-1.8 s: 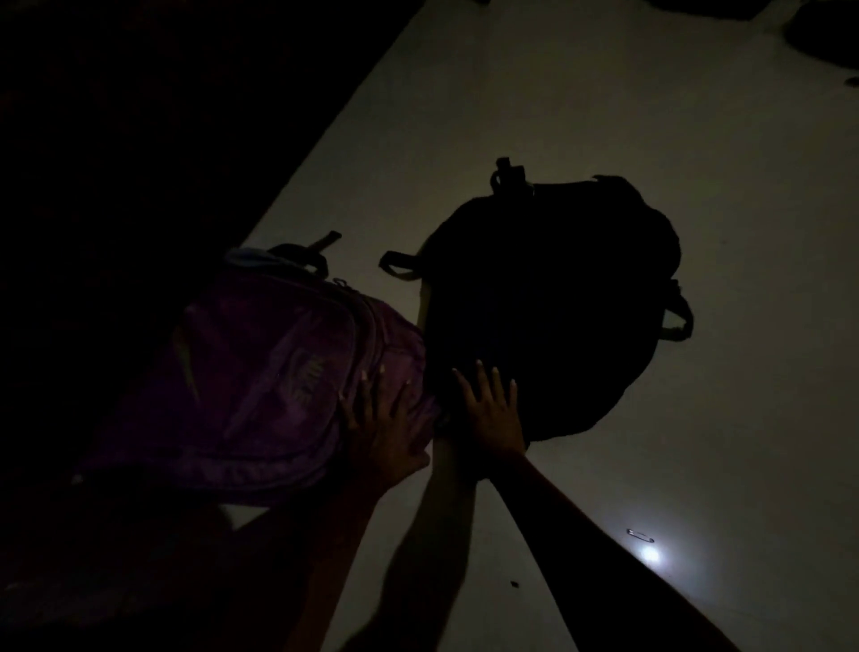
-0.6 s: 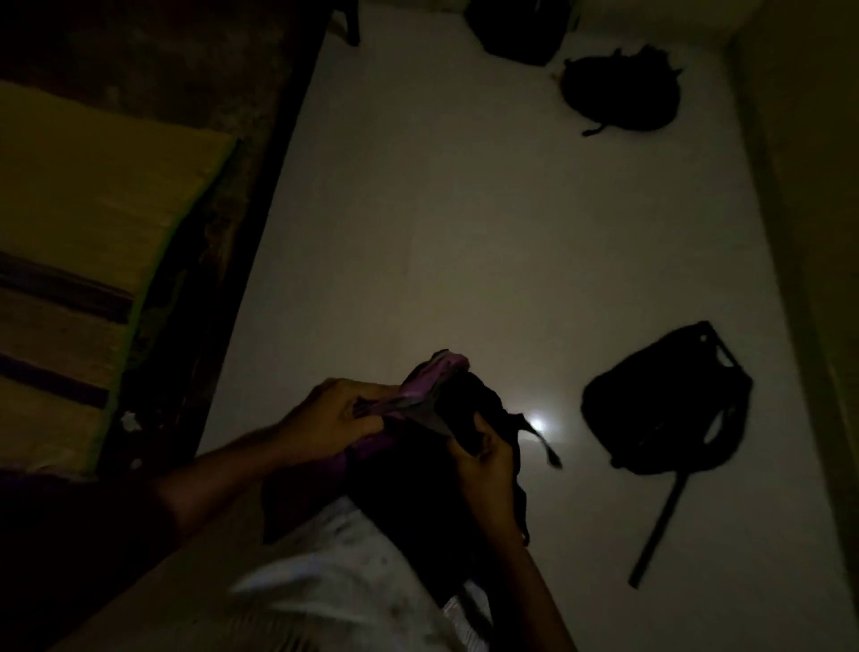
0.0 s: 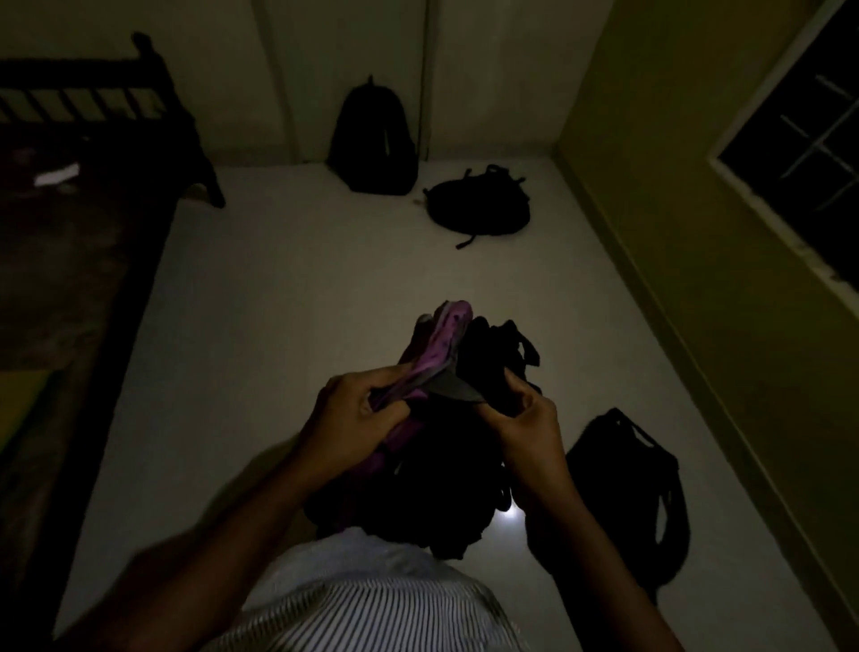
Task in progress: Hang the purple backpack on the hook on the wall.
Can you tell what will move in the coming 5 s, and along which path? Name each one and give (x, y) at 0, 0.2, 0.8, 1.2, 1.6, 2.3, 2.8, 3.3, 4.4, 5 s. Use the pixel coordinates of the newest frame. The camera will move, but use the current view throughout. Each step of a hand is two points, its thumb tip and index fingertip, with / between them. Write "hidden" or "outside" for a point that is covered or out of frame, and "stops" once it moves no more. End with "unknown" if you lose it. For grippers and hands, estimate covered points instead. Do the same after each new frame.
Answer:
purple backpack: (403, 410) (440, 305) (565, 137) (619, 106) (645, 98) (659, 73) (649, 79) (689, 42) outside outside
black backpack: (459, 457) (475, 364) (571, 202) (621, 170) (633, 168) (621, 145) (603, 131) stops
left hand: (418, 403)/(422, 358) (449, 290)/(460, 259) (570, 128)/(581, 116) (633, 94)/(645, 88) (658, 93)/(665, 92) (660, 78)/(660, 83) (652, 81)/(660, 77) (709, 24)/(708, 30) outside outside
right hand: (461, 395)/(468, 353) (489, 299)/(498, 258) (612, 141)/(616, 131) (650, 142)/(658, 144) (674, 108)/(669, 114) (674, 68)/(667, 81) (657, 72)/(659, 67) (721, 24)/(710, 37) outside outside

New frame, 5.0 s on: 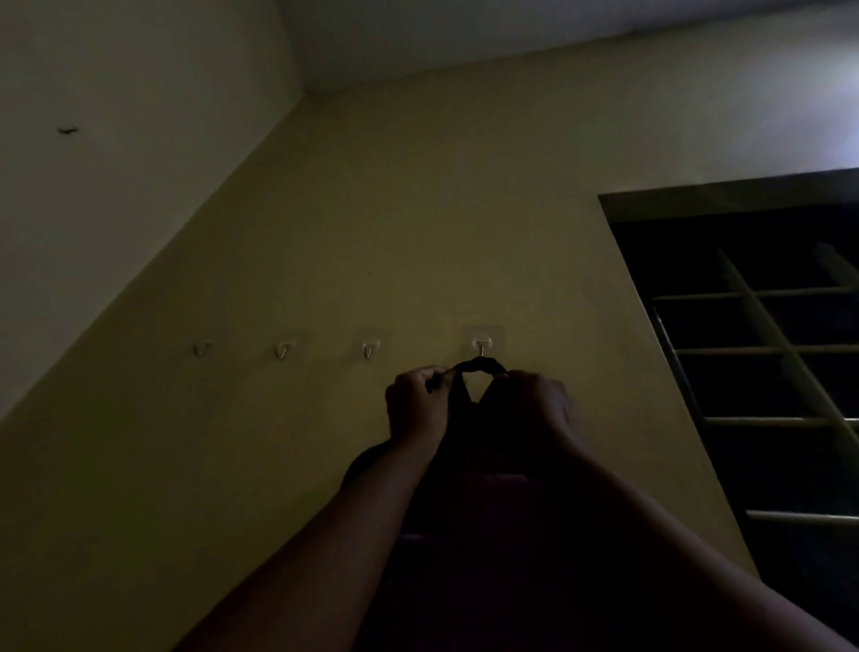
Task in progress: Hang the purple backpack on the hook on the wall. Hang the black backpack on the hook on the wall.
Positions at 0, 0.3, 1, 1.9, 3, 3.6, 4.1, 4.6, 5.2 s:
purple backpack: (476, 538) (490, 503) (482, 579) outside stops
left hand: (445, 366)/(441, 367) (451, 333)/(449, 336) (460, 379)/(446, 379) unknown
right hand: (496, 389)/(496, 393) (507, 354)/(512, 365) (493, 382)/(498, 404) unknown

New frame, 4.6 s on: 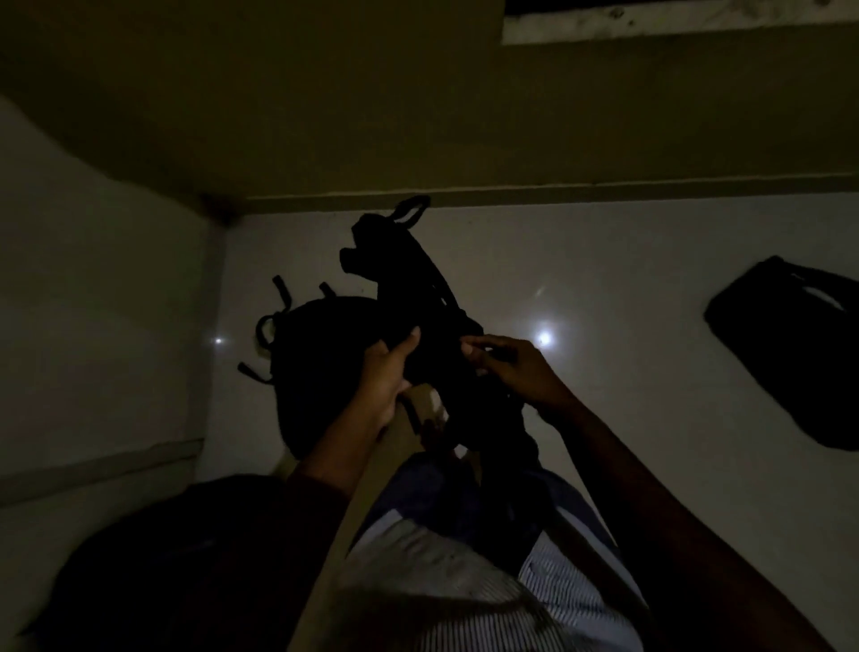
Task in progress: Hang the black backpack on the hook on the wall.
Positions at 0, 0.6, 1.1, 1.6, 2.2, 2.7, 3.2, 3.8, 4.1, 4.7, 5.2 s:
black backpack: (440, 350) (399, 304) (406, 320) (393, 324) (395, 395) (363, 322) (174, 49) hidden hidden hidden hidden
left hand: (421, 331)/(418, 324) (380, 342)/(374, 317) (380, 305)/(377, 288) (382, 338)/(375, 316) (355, 300)/(368, 256) (257, 156)/(268, 143) outside unknown
right hand: (464, 353)/(458, 345) (399, 266)/(422, 269) (371, 363)/(367, 356) (406, 294)/(399, 289) (352, 325)/(386, 333) (297, 196)/(325, 212) outside unknown

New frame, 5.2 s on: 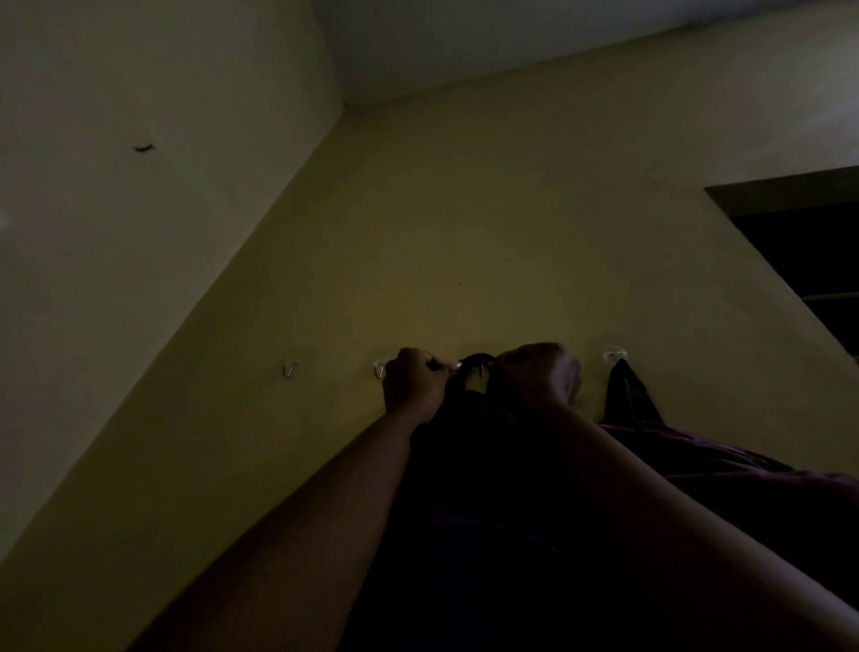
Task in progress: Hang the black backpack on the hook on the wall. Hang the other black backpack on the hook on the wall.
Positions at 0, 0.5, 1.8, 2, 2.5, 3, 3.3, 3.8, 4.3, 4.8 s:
black backpack: (497, 538) (489, 563) hidden hidden hidden hidden hidden hidden hidden hidden
left hand: (456, 357)/(445, 368) (454, 387)/(443, 388) unknown
right hand: (496, 361)/(500, 371) (501, 371)/(495, 395) unknown

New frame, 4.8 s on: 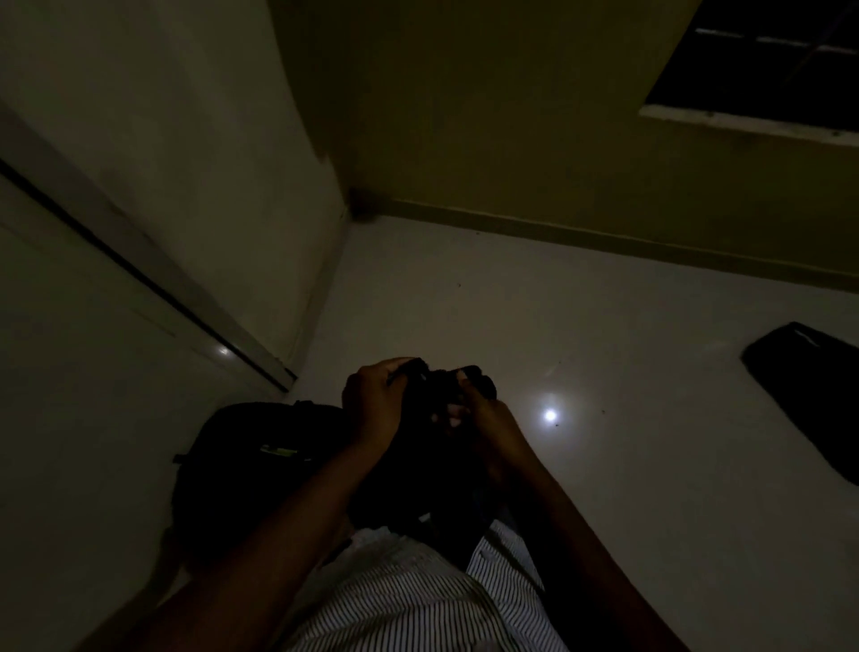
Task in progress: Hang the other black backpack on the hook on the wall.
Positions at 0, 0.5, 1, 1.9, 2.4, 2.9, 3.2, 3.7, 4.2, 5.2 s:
black backpack: (427, 464) (454, 322) (465, 147) outside outside outside outside outside outside outside
left hand: (402, 368)/(419, 358) (425, 233)/(433, 226) outside outside unknown
right hand: (455, 377)/(437, 396) (479, 243)/(467, 236) outside outside outside unknown

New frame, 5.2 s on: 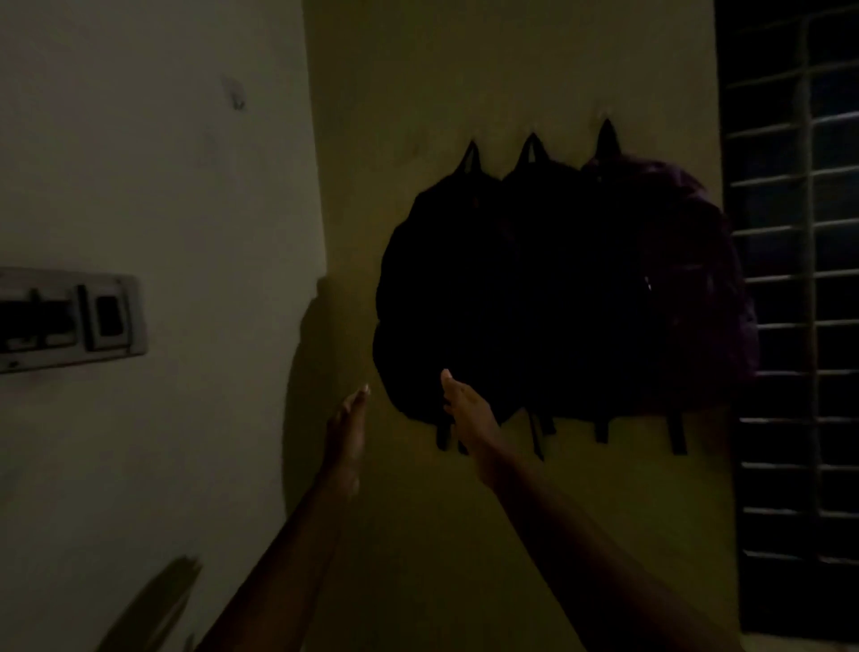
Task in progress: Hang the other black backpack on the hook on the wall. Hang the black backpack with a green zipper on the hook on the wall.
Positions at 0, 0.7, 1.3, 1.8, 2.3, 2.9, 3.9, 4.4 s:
left hand: (364, 386)/(365, 382) outside unknown
right hand: (444, 373)/(433, 379) outside unknown

